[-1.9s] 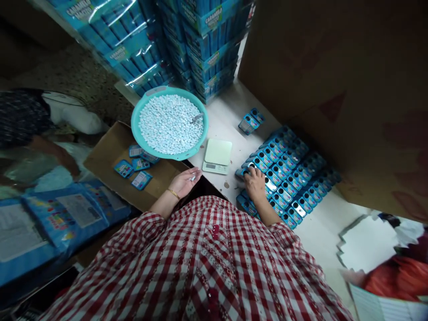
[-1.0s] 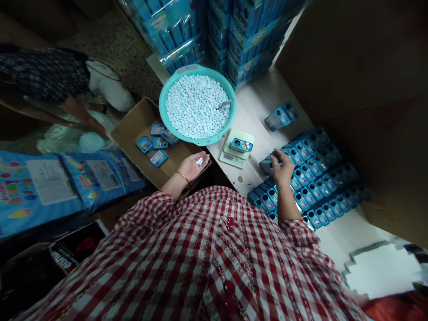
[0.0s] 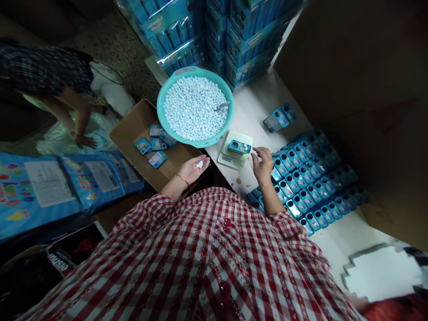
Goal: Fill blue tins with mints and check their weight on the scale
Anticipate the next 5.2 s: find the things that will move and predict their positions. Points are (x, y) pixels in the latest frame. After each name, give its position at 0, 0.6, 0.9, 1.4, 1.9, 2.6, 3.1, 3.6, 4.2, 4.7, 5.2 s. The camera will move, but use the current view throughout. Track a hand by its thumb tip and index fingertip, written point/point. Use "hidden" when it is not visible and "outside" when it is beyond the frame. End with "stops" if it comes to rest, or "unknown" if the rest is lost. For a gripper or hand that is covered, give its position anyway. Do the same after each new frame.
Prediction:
blue mint tin: (239, 148) (236, 146) (240, 147) (239, 147) (239, 147) (239, 147) (239, 147) (259, 128) (273, 117) (280, 116) (280, 116)
blue mint tin: hidden hidden hidden hidden hidden hidden hidden hidden hidden (274, 166) (246, 154)
handful of white mints: (200, 164) (226, 145) hidden hidden hidden hidden hidden hidden hidden hidden (214, 173)
left hand: (202, 159)/(205, 155) (232, 149)/(235, 141) (232, 147)/(236, 139) (231, 144)/(233, 137) (209, 150)/(211, 147) (214, 191)/(220, 177) (218, 184)/(224, 173) (212, 166)/(213, 161) (209, 162)/(210, 157) (214, 165)/(215, 160) (218, 170)/(219, 167)
right hand: (253, 153)/(251, 148) (239, 146)/(233, 143) (250, 150)/(245, 148) (256, 134)/(252, 132) (241, 134)/(236, 134) (214, 188)/(211, 186) (218, 184)/(215, 178) (261, 135)/(264, 126) (271, 123)/(284, 104) (276, 160)/(278, 155) (248, 161)/(244, 158)

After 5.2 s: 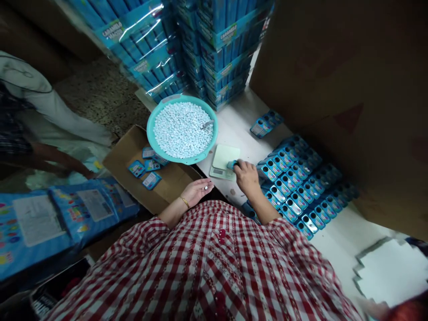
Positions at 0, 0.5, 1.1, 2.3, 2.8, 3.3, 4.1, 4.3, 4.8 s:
handful of white mints: hidden hidden hidden (180, 141) (195, 167) (199, 153) (197, 163) (200, 168) (197, 188)
left hand: (209, 185)/(210, 181) (208, 183)/(212, 181) (212, 187)/(218, 188) (180, 130)/(182, 133) (193, 154)/(195, 157) (199, 145)/(203, 145) (197, 154)/(200, 154) (201, 160)/(204, 159) (201, 181)/(203, 180)
right hand: (237, 171)/(233, 170) (218, 189)/(213, 184) (221, 189)/(215, 186) (247, 175)/(243, 173) (212, 185)/(208, 181) (220, 182)/(216, 179) (223, 169)/(219, 166) (219, 170)/(215, 165) (202, 190)/(198, 190)

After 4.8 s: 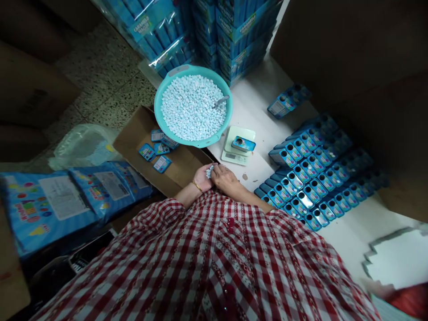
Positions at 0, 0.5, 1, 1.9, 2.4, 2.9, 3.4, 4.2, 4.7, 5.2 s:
blue mint tin: (243, 144) (243, 144) (243, 144) (243, 144) (246, 135) (276, 111) stops
blue mint tin: hidden hidden hidden hidden hidden hidden (282, 157) (270, 161) (262, 167) (262, 167)
small digital scale: (239, 146) (239, 146) (239, 146) (239, 146) (239, 146) (239, 146) (243, 159) (252, 166) stops
handful of white mints: (209, 172) (222, 158) (215, 166) (217, 176) (209, 169) (207, 167) (210, 169) (218, 175) (222, 174) (225, 173)
left hand: (213, 165)/(216, 164) (221, 151)/(225, 149) (216, 159)/(220, 157) (218, 169)/(222, 167) (210, 163)/(213, 160) (209, 161)/(213, 157) (212, 164)/(216, 160) (221, 169)/(226, 166) (223, 169)/(228, 167) (226, 167)/(232, 164)
right hand: (215, 175)/(211, 174) (237, 148)/(234, 146) (228, 162)/(223, 157) (231, 167)/(228, 160) (252, 137)/(254, 127) (250, 142)/(249, 134) (233, 154)/(237, 142) (273, 167)/(269, 164) (288, 176)/(287, 169) (274, 174)/(275, 166)

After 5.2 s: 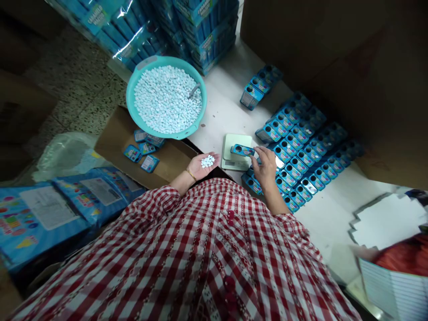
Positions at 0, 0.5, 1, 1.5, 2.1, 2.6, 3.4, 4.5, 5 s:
blue mint tin: (243, 151) (243, 151) (241, 150) (241, 129) (248, 101) stops
blue mint tin: hidden hidden (264, 137) (264, 134) (264, 131) (237, 149) (242, 110) stops
blue mint tin: hidden hidden hidden hidden hidden (271, 129) (271, 129) (270, 127) (244, 147)
handful of white mints: (207, 161) (205, 160) (200, 160) (195, 159) (195, 158) (203, 160) (201, 160) (197, 155) (203, 160)
left hand: (208, 155)/(213, 152) (206, 154)/(211, 150) (200, 153)/(204, 149) (196, 153)/(200, 149) (196, 151)/(200, 147) (203, 154)/(208, 150) (202, 154)/(206, 151) (197, 149)/(202, 145) (204, 154)/(209, 149)
right hand: (253, 155)/(253, 147) (247, 159)/(253, 146) (242, 156)/(243, 139) (244, 135)/(246, 124) (266, 133)/(266, 134) (238, 154)/(238, 152) (252, 155)/(255, 145) (269, 127)/(270, 124) (249, 151)/(245, 149)

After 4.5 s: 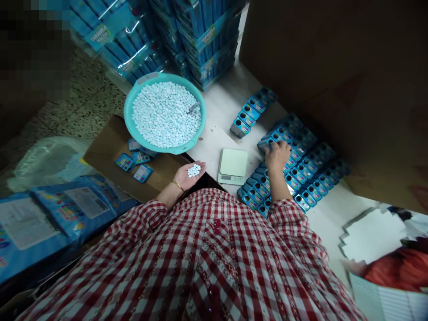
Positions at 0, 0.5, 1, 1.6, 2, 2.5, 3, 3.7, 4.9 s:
blue mint tin: (266, 144) (242, 163) (240, 168) (240, 168) (240, 168) (241, 169) (231, 167) (230, 167) (236, 165)
handful of white mints: (194, 170) (200, 175) (199, 177) (197, 176) (199, 173) (204, 176) (209, 168) (219, 166) (214, 168)
left hand: (195, 164)/(200, 160) (202, 169)/(207, 164) (200, 170)/(205, 166) (199, 170)/(204, 166) (200, 168)/(205, 163) (205, 169)/(209, 168) (211, 158)/(215, 161) (222, 156)/(224, 159) (216, 159)/(219, 162)
right hand: (265, 145)/(266, 142) (246, 167)/(242, 166) (262, 168)/(260, 163) (245, 171)/(250, 159) (250, 172)/(255, 161) (244, 175)/(248, 163) (233, 173)/(234, 160) (234, 174)/(231, 162) (237, 169)/(238, 159)

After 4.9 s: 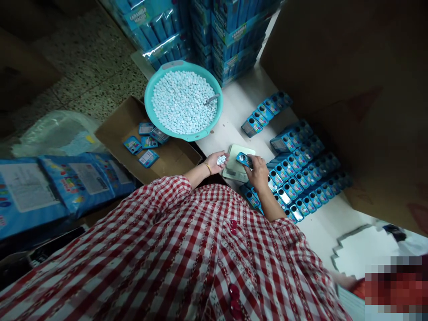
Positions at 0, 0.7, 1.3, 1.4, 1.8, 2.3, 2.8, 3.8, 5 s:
blue mint tin: (244, 160) (245, 160) (245, 160) (245, 160) (246, 133) stops
blue mint tin: hidden hidden hidden hidden hidden (249, 192) (249, 195) (249, 167) (248, 166)
handful of white mints: (221, 160) (206, 161) (207, 162) (209, 161) (215, 157) hidden hidden (219, 181) (216, 174)
left hand: (225, 152)/(228, 155) (208, 153)/(211, 155) (212, 155)/(214, 154) (214, 155)/(216, 154) (220, 153)/(222, 153) (228, 155)/(230, 152) (233, 152)/(233, 150) (225, 175)/(231, 176) (220, 167)/(223, 169)
right hand: (244, 164)/(247, 155) (278, 163)/(278, 157) (249, 165)/(259, 153) (242, 167)/(252, 152) (247, 140)/(249, 131) (254, 190)/(255, 187) (248, 199)/(248, 200) (227, 186)/(227, 178) (250, 173)/(254, 164)

